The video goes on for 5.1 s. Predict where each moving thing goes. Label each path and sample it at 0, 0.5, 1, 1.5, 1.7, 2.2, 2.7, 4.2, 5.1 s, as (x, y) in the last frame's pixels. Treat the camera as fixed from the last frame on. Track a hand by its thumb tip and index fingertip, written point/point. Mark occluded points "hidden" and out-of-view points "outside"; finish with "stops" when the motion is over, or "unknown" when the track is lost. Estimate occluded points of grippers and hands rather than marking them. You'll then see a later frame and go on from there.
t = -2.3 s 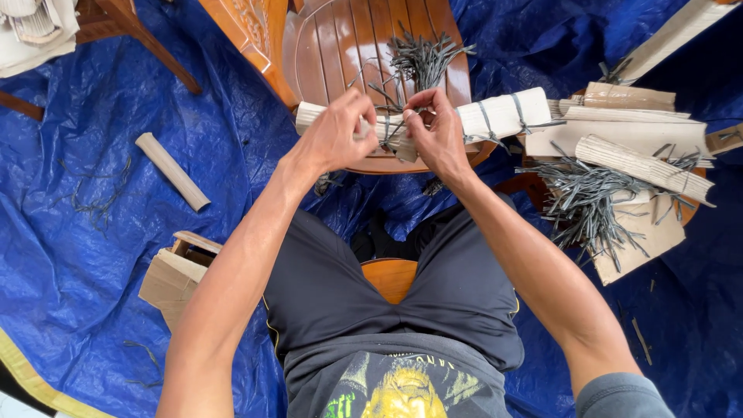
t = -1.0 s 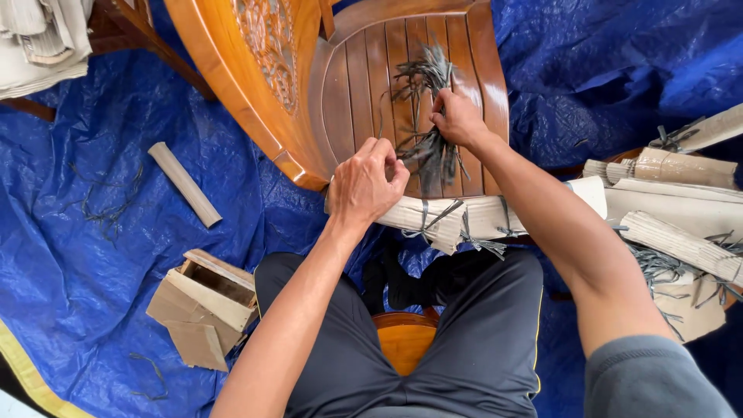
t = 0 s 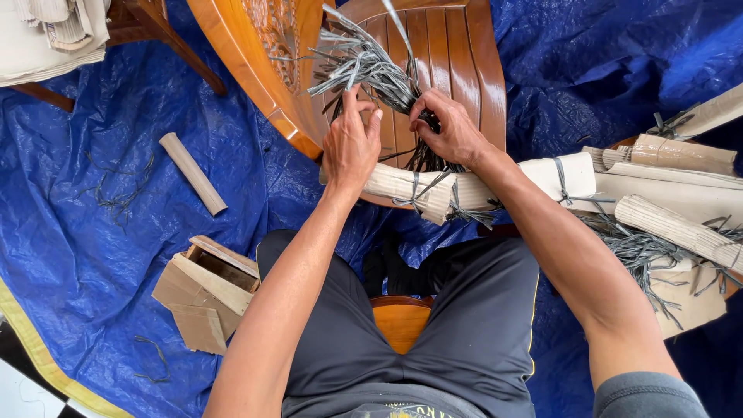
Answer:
bundle of grey plastic strips: (397, 93) (398, 96) (434, 100) (429, 101) (412, 96) stops
grey plastic tie strip: hidden (384, 109) (384, 101) (362, 65) (371, 90) (385, 114) (383, 109) (374, 164) (351, 139)
left hand: (377, 114)/(357, 86) (383, 116)/(373, 112) (368, 101)/(359, 106) (356, 97)/(352, 106) (363, 99)/(358, 107) (375, 105)/(371, 106) (386, 115)/(382, 100) (351, 201)/(343, 187) (377, 176)/(369, 143)
right hand: (417, 124)/(418, 118) (419, 127)/(417, 120) (441, 115)/(444, 107) (437, 112)/(448, 92) (421, 108)/(420, 105) (395, 130)/(397, 129) (393, 116)/(391, 110) (390, 151)/(396, 139) (377, 151)/(380, 154)

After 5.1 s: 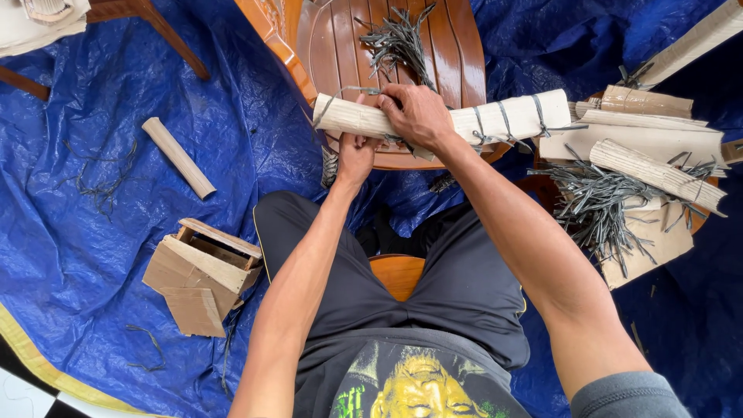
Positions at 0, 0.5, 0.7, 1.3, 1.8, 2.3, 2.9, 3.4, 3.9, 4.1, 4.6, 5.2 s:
grey plastic tie strip: (354, 93) (370, 113) (393, 100) (383, 131) (373, 131) (372, 141) (374, 114) (376, 109) (370, 119) (369, 117) (378, 132) (375, 126)
left hand: (380, 131)/(370, 100) (370, 143)/(368, 143) (372, 151)/(370, 152) (375, 118)/(369, 113) (384, 100)/(374, 97) (374, 122)/(358, 115) (405, 84)/(390, 90) (390, 94)/(376, 100) (373, 106)/(364, 114) (365, 101)/(362, 106) (365, 166)/(365, 176) (369, 162)/(365, 163)
right hand: (380, 99)/(383, 106) (377, 98)/(379, 98) (374, 98)/(382, 99) (393, 157)/(379, 155) (361, 142)/(359, 143) (365, 123)/(357, 115) (351, 183)/(344, 194) (388, 113)/(387, 104) (377, 123)/(378, 108) (378, 115)/(379, 106) (383, 89)/(390, 88) (389, 125)/(387, 118)

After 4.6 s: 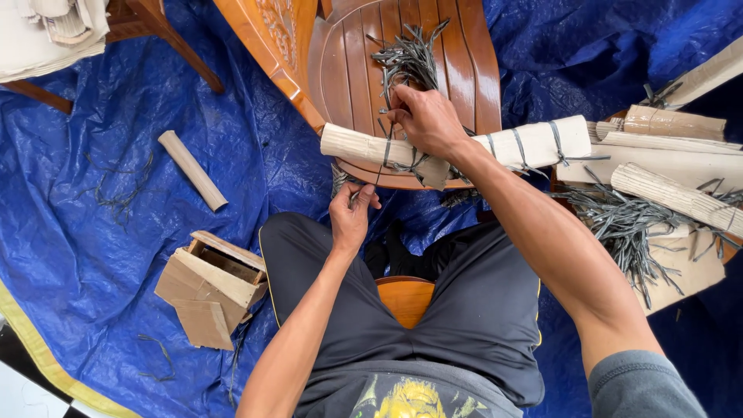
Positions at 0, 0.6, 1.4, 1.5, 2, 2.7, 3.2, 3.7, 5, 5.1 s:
left hand: (373, 185)/(373, 193) (377, 186)/(373, 186) (399, 180)/(386, 183) (391, 172)/(380, 175) (385, 163)/(378, 164) (389, 135)/(381, 135) (381, 158)/(383, 160) (383, 151)/(385, 170) (363, 159)/(366, 164) (356, 159)/(361, 160)
right hand: (392, 110)/(399, 109) (398, 148)/(396, 141) (396, 149)/(399, 142) (397, 146)/(400, 141) (390, 142)/(394, 135) (388, 162)/(387, 155) (394, 169)/(391, 159) (397, 171)/(398, 160) (410, 145)/(413, 139) (413, 136)/(419, 131)

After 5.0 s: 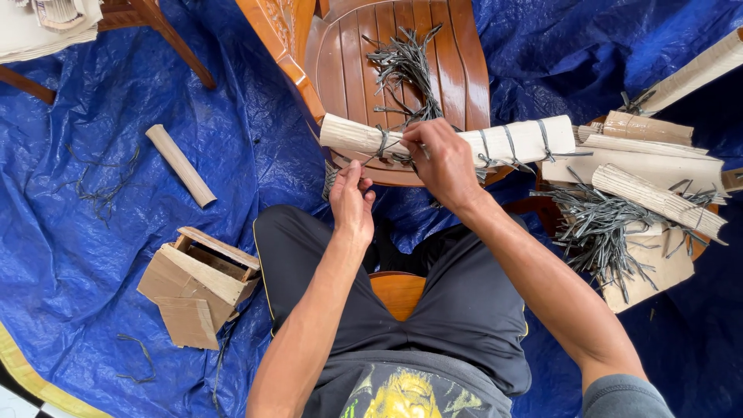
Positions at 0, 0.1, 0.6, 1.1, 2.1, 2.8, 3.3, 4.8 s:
left hand: (357, 162)/(360, 168) (350, 162)/(355, 163) (363, 159)/(371, 163) (363, 155)/(367, 163) (372, 143)/(369, 141) (382, 157)/(376, 150) (380, 156)/(374, 152) (378, 149)/(376, 143)
right hand: (404, 148)/(407, 142) (407, 140)/(413, 134) (397, 147)/(398, 137) (398, 140)/(398, 134) (382, 151)/(387, 148) (385, 157)/(388, 151) (386, 152)/(390, 143) (387, 150)/(395, 141)

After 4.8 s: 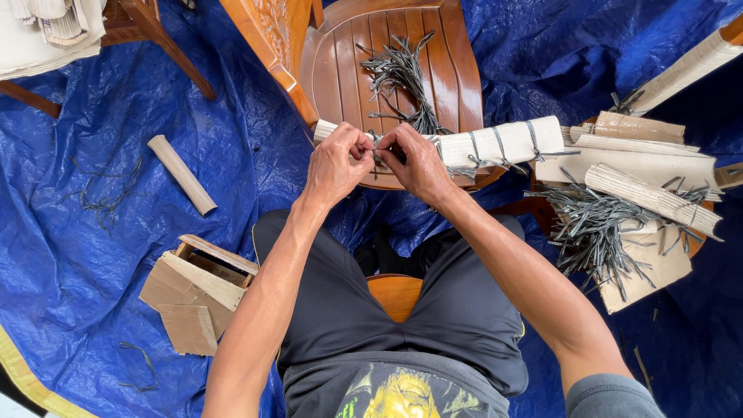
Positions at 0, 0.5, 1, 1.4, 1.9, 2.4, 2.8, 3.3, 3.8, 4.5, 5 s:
bundle of grey plastic strips: (407, 81) (407, 81) (407, 81) (407, 81) (407, 81) (407, 81) (407, 81) (403, 92) (404, 84) (400, 57) (406, 55)
left hand: (371, 154)/(368, 148) (370, 154)/(369, 149) (362, 163)/(359, 158) (362, 169)/(357, 167) (359, 172)/(354, 172) (354, 168)/(352, 158) (379, 94)/(379, 93) (357, 84)/(356, 95) (360, 88)/(359, 100) (378, 90)/(365, 74) (373, 92)/(365, 74)
right hand: (380, 155)/(387, 146) (378, 155)/(383, 146) (387, 141)/(389, 134) (391, 132)/(394, 130) (396, 128)/(398, 125) (399, 125)/(401, 120) (442, 78)/(444, 69) (411, 115)/(414, 113) (403, 94)/(410, 91) (412, 78)/(413, 72) (419, 76)/(415, 73)

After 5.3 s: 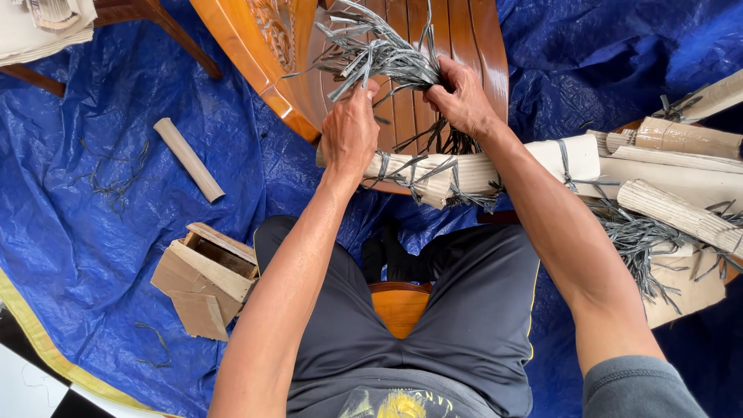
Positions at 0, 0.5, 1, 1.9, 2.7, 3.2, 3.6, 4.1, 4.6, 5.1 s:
bundle of grey plastic strips: (418, 70) (416, 71) (428, 68) (453, 83) (423, 89) stops
grey plastic tie strip: (368, 77) (389, 92) (393, 84) (380, 75) (377, 72) (377, 71) (376, 70) (377, 70) (378, 71) (387, 89)
left hand: (370, 93)/(371, 87) (382, 100)/(377, 100) (367, 91)/(361, 91) (353, 84)/(350, 84) (355, 85)/(354, 85) (356, 84)/(356, 86) (358, 85)/(355, 86) (357, 83)/(355, 86) (358, 83)/(356, 86) (373, 92)/(368, 97)
right hand: (432, 89)/(428, 87) (429, 91)/(428, 87) (430, 80)/(438, 78) (462, 89)/(475, 85) (447, 80)/(452, 76) (447, 80)/(450, 79) (448, 81)/(448, 79) (446, 81)/(447, 80) (438, 72)/(437, 74) (395, 101)/(402, 74)

